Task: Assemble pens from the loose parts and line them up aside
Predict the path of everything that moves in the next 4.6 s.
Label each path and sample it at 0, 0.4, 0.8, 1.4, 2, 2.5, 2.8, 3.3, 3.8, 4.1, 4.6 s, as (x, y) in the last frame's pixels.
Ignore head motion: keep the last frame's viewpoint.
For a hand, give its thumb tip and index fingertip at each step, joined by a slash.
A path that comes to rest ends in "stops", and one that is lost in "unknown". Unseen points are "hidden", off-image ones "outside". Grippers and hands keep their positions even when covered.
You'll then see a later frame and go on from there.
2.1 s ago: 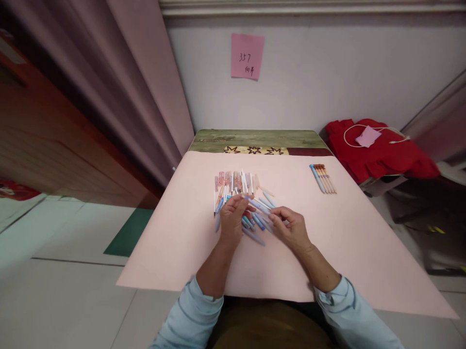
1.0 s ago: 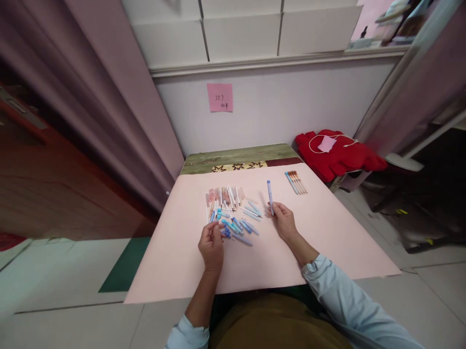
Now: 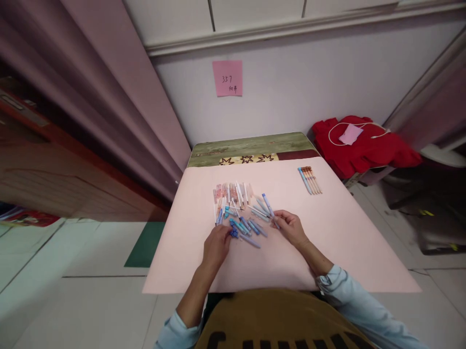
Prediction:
lavender-blue pen barrel: (269, 207) (270, 209) (271, 207) (266, 222) (266, 223) (266, 222) (265, 223) (261, 221) (261, 221) (259, 221) (254, 226)
small dark blue pen cap: hidden (223, 230) (236, 194) (228, 232) (228, 231) (230, 228) hidden hidden hidden hidden hidden
left hand: (229, 236)/(234, 231) (226, 232)/(226, 229) (238, 194)/(233, 192) (229, 234)/(229, 233) (228, 234)/(229, 230) (228, 231)/(232, 225) (227, 228)/(230, 223) (227, 223)/(229, 220) (228, 221)/(230, 221) (224, 221)/(226, 220) (225, 229)/(227, 229)
right hand: (275, 218)/(272, 217) (276, 218)/(272, 217) (284, 214)/(280, 212) (276, 231)/(273, 231) (278, 232)/(275, 230) (279, 231)/(276, 229) (277, 231)/(275, 230) (271, 228)/(269, 226) (269, 228)/(267, 225) (269, 227)/(268, 224) (259, 231)/(256, 227)

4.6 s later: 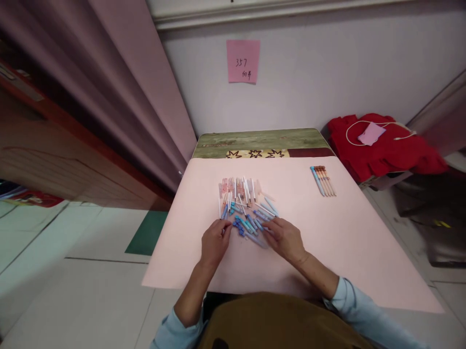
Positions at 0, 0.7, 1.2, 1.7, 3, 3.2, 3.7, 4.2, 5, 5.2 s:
short light blue pen tube: hidden hidden hidden hidden (222, 232) (223, 231) (229, 236) (229, 234) (230, 218) (233, 217)
left hand: (230, 226)/(233, 226) (226, 228)/(228, 227) (226, 228)/(229, 227) (230, 231)/(232, 229) (222, 229)/(221, 227) (224, 230)/(222, 227) (229, 235)/(231, 229) (229, 234)/(229, 229) (230, 217)/(230, 213) (232, 218)/(233, 213)
right hand: (266, 230)/(263, 226) (265, 221)/(259, 214) (275, 234)/(272, 235) (261, 234)/(261, 234) (281, 229)/(279, 229) (275, 227)/(273, 228) (273, 224)/(275, 230) (272, 225)/(274, 229) (271, 224)/(271, 225) (270, 223)/(269, 222)

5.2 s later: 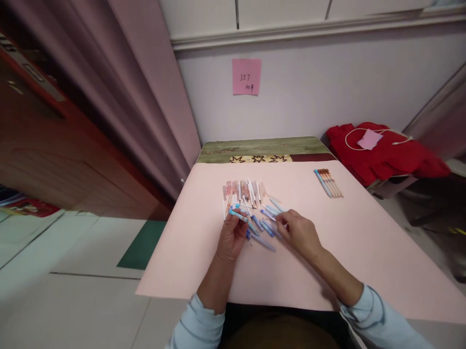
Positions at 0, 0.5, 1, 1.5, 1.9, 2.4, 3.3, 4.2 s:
short light blue pen tube: (238, 215) (243, 217) (236, 214) (243, 215) (248, 219) (241, 215) (235, 214) (253, 217)
left hand: (238, 215)/(238, 211) (245, 218)/(245, 214) (236, 214)/(237, 213) (239, 214)/(242, 213) (248, 218)/(250, 217) (238, 213)/(240, 214) (233, 214)/(235, 212) (256, 222)/(251, 208)
right hand: (278, 222)/(276, 222) (260, 226)/(258, 229) (265, 215)/(267, 221) (280, 222)/(278, 222) (264, 235)/(264, 221) (276, 216)/(273, 215) (267, 216)/(269, 217) (259, 217)/(255, 222)

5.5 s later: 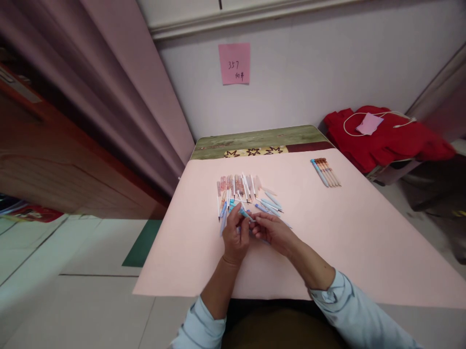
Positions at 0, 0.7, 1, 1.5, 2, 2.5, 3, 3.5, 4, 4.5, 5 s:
short light blue pen tube: (246, 214) (244, 215) (243, 215) (249, 219) (256, 216) (240, 196) (237, 184) (240, 190) (244, 191) (250, 192) (251, 194)
thin white pen insert: hidden hidden hidden hidden hidden (262, 209) (264, 206) (262, 199) (259, 189) stops
left hand: (246, 221)/(238, 205) (246, 221)/(237, 204) (247, 221)/(237, 204) (254, 222)/(255, 216) (259, 218)/(261, 216) (249, 198)/(249, 202) (241, 183)/(242, 186) (242, 189)/(245, 192) (247, 190)/(249, 193) (252, 192)/(254, 193) (252, 193)/(254, 194)
right hand: (254, 218)/(251, 218) (253, 219)/(250, 220) (253, 219)/(250, 219) (255, 215)/(252, 220) (270, 200)/(257, 204) (268, 215)/(265, 200) (267, 205)/(265, 199) (267, 193)/(267, 197) (263, 189)/(265, 186) (268, 190)/(273, 183) (265, 194)/(266, 186)

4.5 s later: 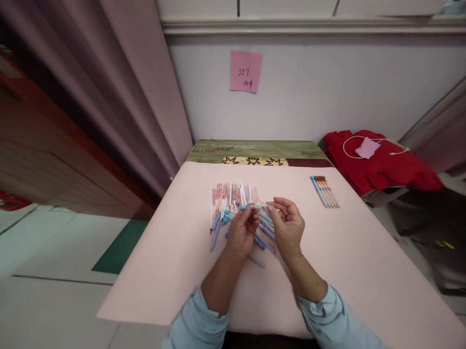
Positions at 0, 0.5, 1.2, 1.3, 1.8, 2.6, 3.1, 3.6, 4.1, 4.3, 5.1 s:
short light blue pen tube: (249, 207) (250, 208) (250, 207) (250, 208) (238, 202) (233, 200) (234, 201) (234, 202) (244, 206) (252, 207) (254, 211)
left hand: (252, 207)/(253, 208) (252, 208)/(254, 209) (249, 207)/(251, 210) (250, 207)/(252, 211) (236, 201)/(239, 206) (229, 200)/(233, 203) (229, 201)/(234, 203) (230, 201)/(234, 204) (244, 204)/(245, 207) (252, 208)/(254, 209) (256, 209)/(256, 217)
right hand: (269, 207)/(275, 200) (266, 211)/(268, 203) (263, 212)/(261, 210) (263, 212)/(260, 210) (279, 203)/(269, 197) (256, 224)/(253, 225) (253, 228)/(251, 231) (250, 229)/(248, 232) (264, 210)/(264, 209) (265, 210)/(264, 208) (261, 215)/(264, 214)

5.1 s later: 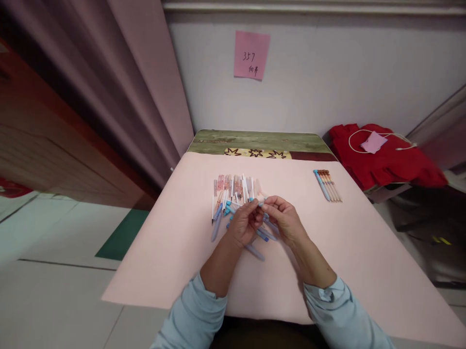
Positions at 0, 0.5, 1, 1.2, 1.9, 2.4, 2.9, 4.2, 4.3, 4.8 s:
short light blue pen tube: (256, 202) (257, 202) (258, 202) (256, 202) (261, 204) (261, 203) (261, 204) (264, 205) (265, 205) (267, 198)
left hand: (259, 200)/(258, 208) (256, 198)/(258, 207) (257, 200)/(260, 209) (253, 198)/(257, 205) (255, 200)/(260, 202) (255, 200)/(256, 204) (255, 199)/(253, 209) (268, 210)/(268, 201) (268, 210)/(267, 202) (263, 203)/(263, 203)

